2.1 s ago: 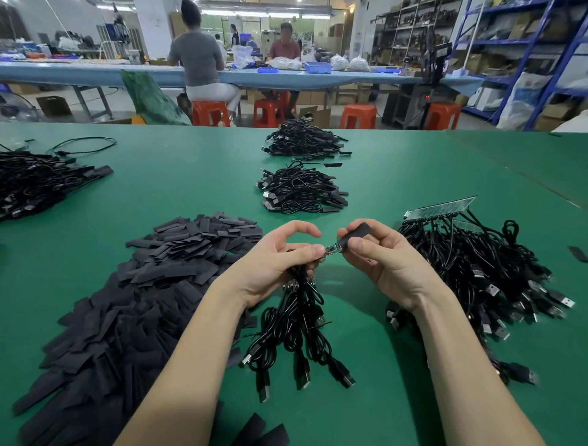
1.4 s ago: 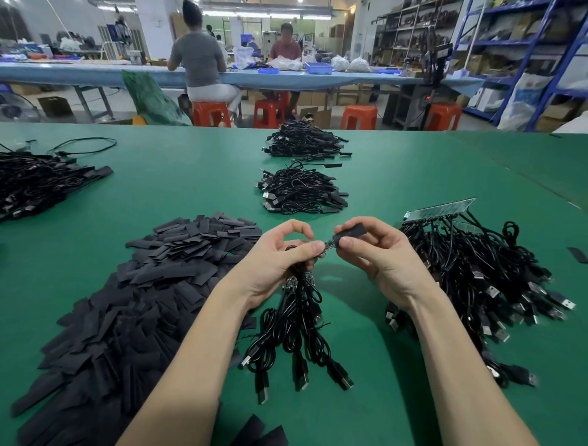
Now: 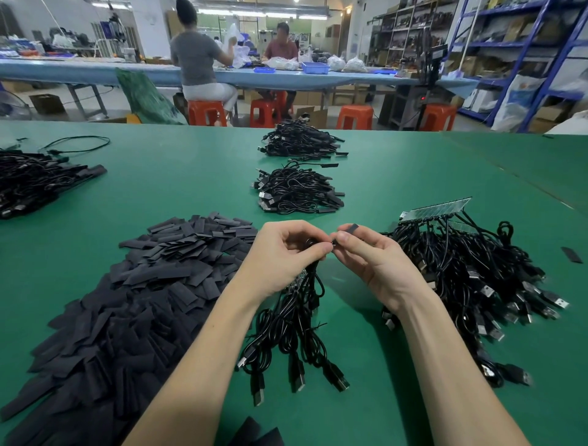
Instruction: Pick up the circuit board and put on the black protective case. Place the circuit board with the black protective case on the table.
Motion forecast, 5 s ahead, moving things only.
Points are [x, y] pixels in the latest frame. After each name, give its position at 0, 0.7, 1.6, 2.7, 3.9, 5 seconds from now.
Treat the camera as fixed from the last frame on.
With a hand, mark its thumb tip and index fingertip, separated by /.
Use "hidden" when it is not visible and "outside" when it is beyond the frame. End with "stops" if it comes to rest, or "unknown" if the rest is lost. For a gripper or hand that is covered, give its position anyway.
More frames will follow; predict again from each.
black protective sleeve: [347, 233] [336, 224] [341, 193] hidden hidden hidden
coiled black USB cable with circuit board: [311, 279] [320, 271] [306, 200] hidden hidden hidden
bunch of USB cables on joined circuit boards: [287, 329] [287, 329] [287, 329] [288, 326] [301, 312] [293, 286]
coiled black USB cable with circuit board: hidden hidden hidden hidden [316, 302] [328, 279]
left hand: [329, 248]/[330, 243] [327, 246]/[322, 238] [310, 204]/[309, 198] [302, 226]/[295, 237] [307, 232]/[307, 230] [318, 244]/[319, 249]
right hand: [340, 237]/[337, 231] [331, 227]/[334, 210] [351, 221]/[358, 222] [295, 259]/[304, 258] [321, 236]/[323, 238] [339, 216]/[338, 221]

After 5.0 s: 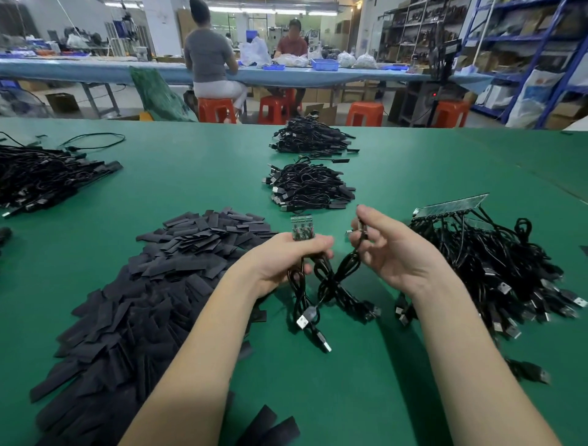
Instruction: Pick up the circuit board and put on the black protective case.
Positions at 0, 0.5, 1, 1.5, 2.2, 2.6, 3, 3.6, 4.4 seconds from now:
bunch of USB cables on joined circuit boards: [306, 280] [315, 282] [313, 282] [304, 273] [304, 265] [309, 271] [304, 286] [304, 284] [306, 289]
coiled black USB cable with circuit board: [342, 273] [352, 281] [345, 269] [350, 265] [351, 248] [356, 251] [356, 255] [350, 255] [358, 257]
left hand: [332, 239]/[332, 245] [338, 246]/[337, 246] [327, 248]/[318, 242] [330, 244]/[321, 236] [340, 250]/[340, 237] [343, 256]/[343, 249] [343, 260]/[347, 256] [340, 263]/[342, 246] [333, 251]/[339, 246]
right hand: [354, 211]/[352, 216] [347, 233]/[347, 233] [338, 251]/[342, 249] [345, 259]/[337, 234] [362, 248]/[352, 225] [347, 264]/[344, 241] [353, 267]/[340, 241] [347, 263]/[341, 241] [356, 268]/[341, 245]

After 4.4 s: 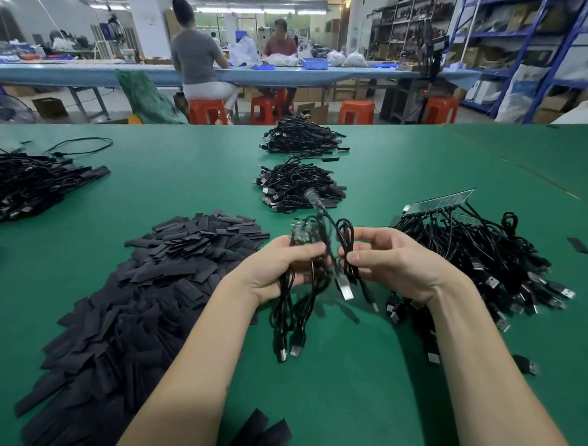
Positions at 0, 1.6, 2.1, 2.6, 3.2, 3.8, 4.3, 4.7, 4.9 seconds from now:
bunch of USB cables on joined circuit boards: [296, 290] [293, 305] stops
coiled black USB cable with circuit board: [347, 256] hidden hidden [321, 281] [321, 281] [327, 286] [321, 283] stops
black protective sleeve: hidden hidden [227, 248] [305, 191] [337, 226] [352, 217] [355, 215] stops
right hand: [345, 267]/[331, 244] [225, 231]/[225, 231] [227, 248]/[229, 242] [317, 183]/[302, 183] [337, 230]/[335, 222] [347, 213]/[343, 207] [348, 217]/[346, 205] [355, 213]/[355, 205] [352, 212]/[354, 205]

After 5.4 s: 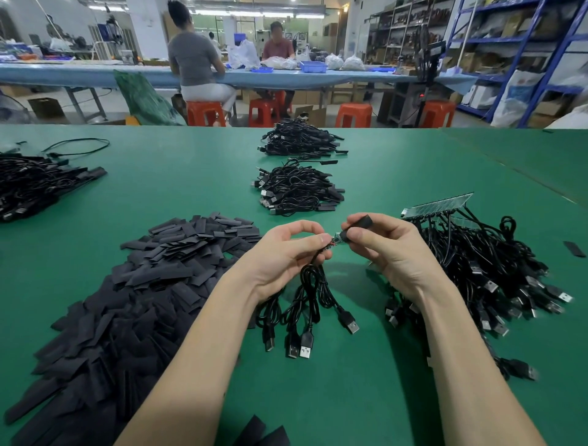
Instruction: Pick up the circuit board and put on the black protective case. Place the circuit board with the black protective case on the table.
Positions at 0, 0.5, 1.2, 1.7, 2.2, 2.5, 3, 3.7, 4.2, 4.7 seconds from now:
coiled black USB cable with circuit board: [318, 285] [319, 285] [320, 285] [321, 286] [320, 285] [320, 284] [322, 286] [321, 284] [320, 284] [332, 272]
black protective sleeve: [356, 228] [355, 225] [362, 228] [358, 229] [353, 231] [347, 231] [347, 227] [342, 222] [338, 226] [362, 222]
left hand: [330, 240]/[325, 234] [330, 240]/[323, 232] [336, 246]/[330, 237] [339, 252]/[338, 246] [334, 250]/[336, 241] [334, 250]/[331, 241] [336, 246]/[332, 241] [333, 242]/[328, 237] [332, 248]/[328, 243] [347, 271]/[335, 250]
right hand: [353, 234]/[348, 219] [348, 229]/[348, 220] [359, 226]/[357, 225] [353, 228]/[349, 227] [348, 228]/[341, 229] [340, 232]/[334, 231] [344, 232]/[339, 224] [334, 228]/[340, 206] [333, 232]/[338, 214] [358, 217]/[362, 210]

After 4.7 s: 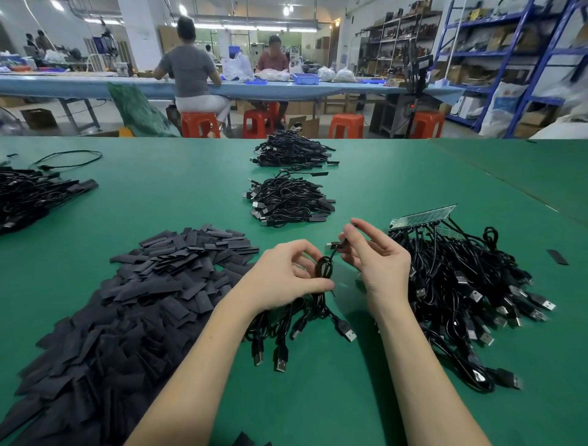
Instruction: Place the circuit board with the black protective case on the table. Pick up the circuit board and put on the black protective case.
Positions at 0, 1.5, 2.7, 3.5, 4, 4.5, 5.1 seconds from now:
bunch of USB cables on joined circuit boards: [279, 322] [280, 303] [273, 330] [278, 341] stops
coiled black USB cable with circuit board: hidden [336, 295] [313, 304] [316, 311] [315, 309] [313, 307] [303, 305]
black protective sleeve: hidden hidden hidden hidden [220, 251] [255, 211] [338, 233]
left hand: [336, 282]/[324, 261] [305, 246]/[301, 250] [314, 271]/[311, 276] [306, 264]/[307, 257] unknown
right hand: [346, 229]/[350, 222] [307, 262]/[312, 256] [330, 237]/[334, 240] [256, 226]/[247, 228] [227, 247]/[218, 247] [264, 214]/[258, 215] [333, 239]/[335, 227]

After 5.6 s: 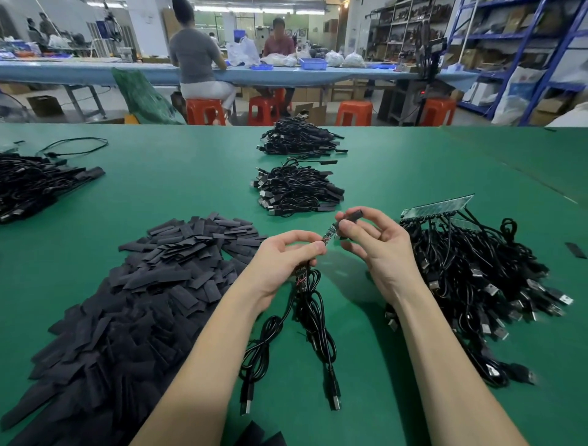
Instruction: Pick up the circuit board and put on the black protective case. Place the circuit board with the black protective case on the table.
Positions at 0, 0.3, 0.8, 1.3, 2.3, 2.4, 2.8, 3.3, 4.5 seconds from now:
coiled black USB cable with circuit board: [311, 299] [307, 303] [312, 299] [310, 296] [312, 272] [323, 262] [335, 219] [313, 204] [304, 203]
black protective sleeve: [350, 219] [337, 240] [342, 232] [337, 233] [337, 213] [351, 202] [389, 201] [342, 192] [331, 205]
left hand: [325, 248]/[324, 243] [323, 259]/[321, 252] [328, 252]/[326, 245] [326, 249]/[321, 241] [324, 233]/[321, 235] [316, 236]/[316, 248] [317, 247]/[314, 264] [320, 255]/[313, 267] [297, 237]/[305, 257]
right hand: [342, 224]/[347, 214] [334, 247]/[333, 235] [337, 235]/[336, 232] [330, 237]/[328, 234] [316, 256]/[318, 248] [327, 243]/[328, 237] [345, 213]/[353, 212] [318, 197]/[319, 209] [315, 229]/[314, 241]

